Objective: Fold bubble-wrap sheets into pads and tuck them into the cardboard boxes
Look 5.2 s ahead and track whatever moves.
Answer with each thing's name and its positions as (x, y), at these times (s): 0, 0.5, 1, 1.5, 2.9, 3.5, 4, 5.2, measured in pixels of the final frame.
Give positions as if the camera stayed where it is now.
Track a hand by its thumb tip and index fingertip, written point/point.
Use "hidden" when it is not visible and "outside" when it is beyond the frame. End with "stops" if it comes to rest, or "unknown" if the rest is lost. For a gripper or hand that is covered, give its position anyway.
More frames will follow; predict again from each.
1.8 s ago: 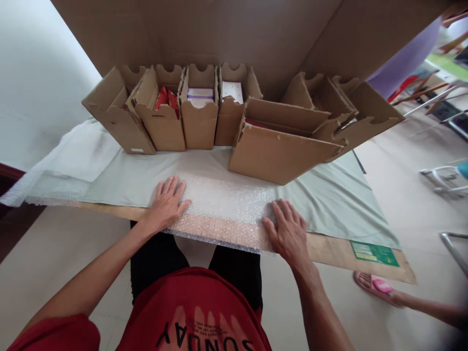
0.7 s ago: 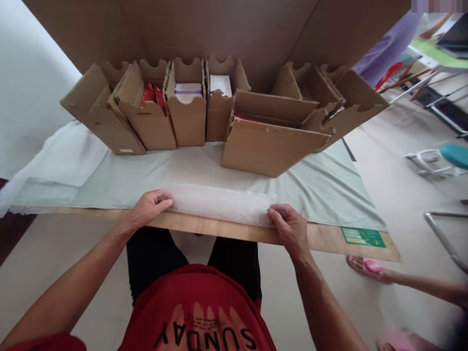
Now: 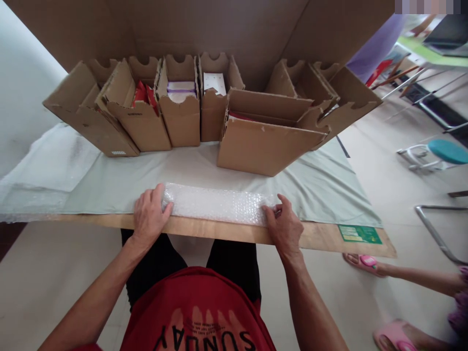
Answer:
bubble-wrap sheet: (218, 205) (219, 204) (219, 205) (223, 206) (199, 190) (197, 189) (194, 188) (201, 189)
left hand: (170, 201)/(164, 186) (225, 221)/(226, 202) (179, 207)/(182, 197) (168, 196)/(168, 197) (189, 212)/(185, 221) (186, 211)/(187, 218) (187, 214)/(187, 216) (188, 197)/(185, 188)
right hand: (268, 204)/(277, 196) (258, 204)/(264, 193) (266, 215)/(262, 205) (265, 204)/(272, 208) (213, 218)/(220, 193) (207, 206)/(215, 176) (198, 219)/(198, 209) (209, 200)/(210, 187)

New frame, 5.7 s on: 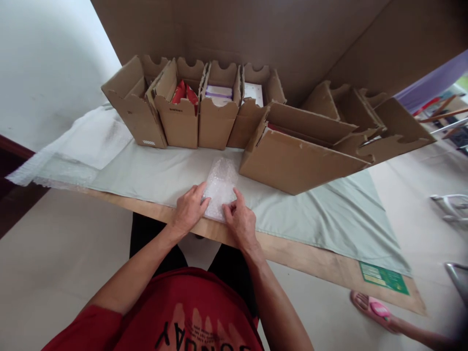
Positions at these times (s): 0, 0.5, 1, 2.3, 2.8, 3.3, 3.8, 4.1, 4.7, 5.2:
bubble-wrap sheet: (220, 191) (221, 193) (219, 194) (219, 195) (221, 196) (224, 208) (255, 215) (440, 122) (399, 122) (304, 136)
cardboard box with red-and-white snack bags: (300, 151) (300, 151) (300, 151) (300, 151) (300, 151) (300, 151) (300, 151) (306, 158) (312, 158) (310, 162)
left hand: (206, 198)/(207, 185) (205, 195)/(209, 183) (204, 224)/(215, 206) (211, 205)/(211, 191) (214, 191)/(212, 188) (218, 211)/(218, 198) (239, 216)/(240, 199) (271, 149)/(285, 130) (263, 169)/(270, 172) (261, 175)/(268, 178)
right hand: (227, 206)/(233, 190) (227, 211)/(231, 194) (225, 218)/(216, 216) (226, 208)/(220, 203) (224, 199)/(225, 181) (229, 205)/(230, 204) (259, 216)/(257, 213) (427, 129)/(455, 137) (394, 134)/(403, 130) (301, 138)/(301, 145)

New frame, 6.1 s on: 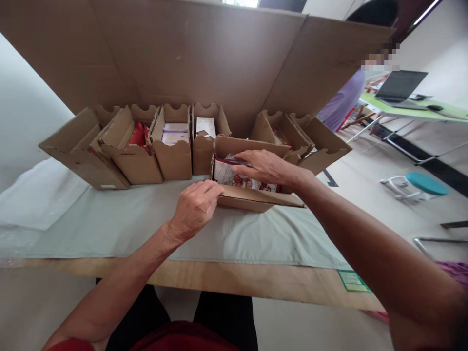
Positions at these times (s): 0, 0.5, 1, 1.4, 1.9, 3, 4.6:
bubble-wrap sheet: (236, 157) (240, 151) (244, 143) stops
cardboard box with red-and-white snack bags: (254, 179) (254, 181) (253, 180) (256, 180) (251, 181) (193, 217) (246, 174)
left hand: (213, 194)/(222, 196) (213, 190)/(222, 189) (208, 189)/(204, 168) (223, 186)/(210, 158) (217, 181)/(213, 163) (162, 235)/(157, 223) (225, 205)/(215, 186)
right hand: (233, 168)/(231, 163) (233, 176)/(233, 162) (280, 172)/(274, 161) (235, 163)/(233, 162) (228, 160)/(238, 173) (240, 228)/(237, 208) (278, 173)/(262, 161)

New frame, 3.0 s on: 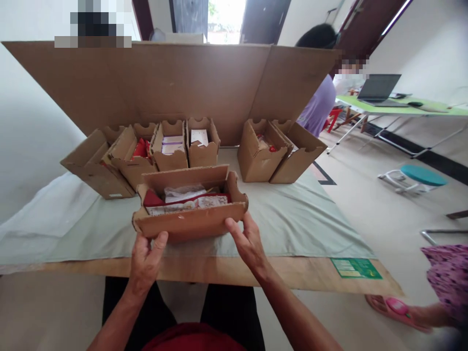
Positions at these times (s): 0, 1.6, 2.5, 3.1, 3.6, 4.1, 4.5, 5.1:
cardboard box with red-and-white snack bags: (190, 207) (235, 172) (241, 158) (243, 157) (246, 153) (244, 152) (241, 150) (230, 143)
left hand: (166, 228)/(161, 220) (220, 201)/(211, 187) (225, 202)/(213, 182) (229, 186)/(223, 169) (229, 181)/(225, 165) (228, 177)/(225, 163) (230, 180)/(221, 164) (202, 249)/(211, 239)
right hand: (231, 216)/(229, 201) (263, 170)/(251, 161) (260, 161)/(263, 148) (264, 151)/(260, 144) (276, 167)/(273, 165) (272, 179)/(271, 173) (266, 183)/(265, 176) (205, 152)/(201, 147)

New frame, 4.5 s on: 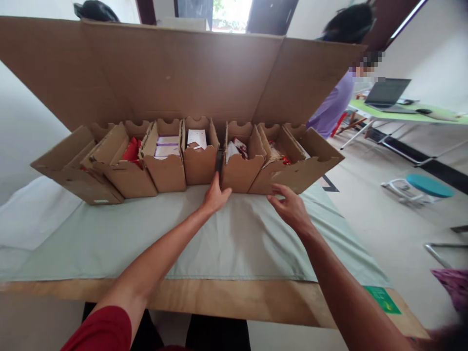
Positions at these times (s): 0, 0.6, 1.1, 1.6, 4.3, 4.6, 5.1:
cardboard box with red-and-white snack bags: (242, 159) (230, 151) stops
cardboard box with white carton: (200, 152) (199, 150) (227, 222) (248, 232) (238, 195) stops
wide bubble-wrap sheet: hidden hidden hidden hidden (169, 243) (176, 228) (181, 232)
white foam sheet: (37, 213) (37, 213) (37, 213) (37, 213) (37, 213) (37, 213) (29, 198)
left hand: (229, 189)/(219, 170) (193, 271)/(204, 259) (173, 257)/(173, 239) (205, 241)/(195, 211) unknown
right hand: (268, 196)/(267, 186) (202, 158)/(197, 151) (276, 259)/(267, 252) (274, 284)/(280, 263) (182, 258)/(175, 252) (189, 228)/(198, 218) (193, 226)/(204, 213)

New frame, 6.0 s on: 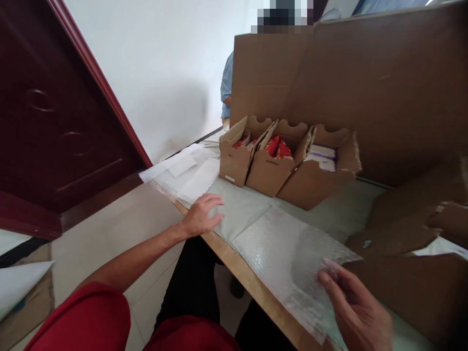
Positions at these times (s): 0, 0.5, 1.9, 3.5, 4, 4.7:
wide bubble-wrap sheet: (292, 261) (230, 265) hidden hidden hidden hidden
narrow bubble-wrap sheet: hidden hidden hidden hidden (254, 181) (331, 315)
left hand: (219, 212)/(224, 202) (217, 227)/(218, 221) unknown
right hand: (321, 272)/(323, 262) (302, 248)/(290, 243) (262, 232)/(260, 233) (254, 239)/(248, 234) (269, 240)/(238, 215) outside

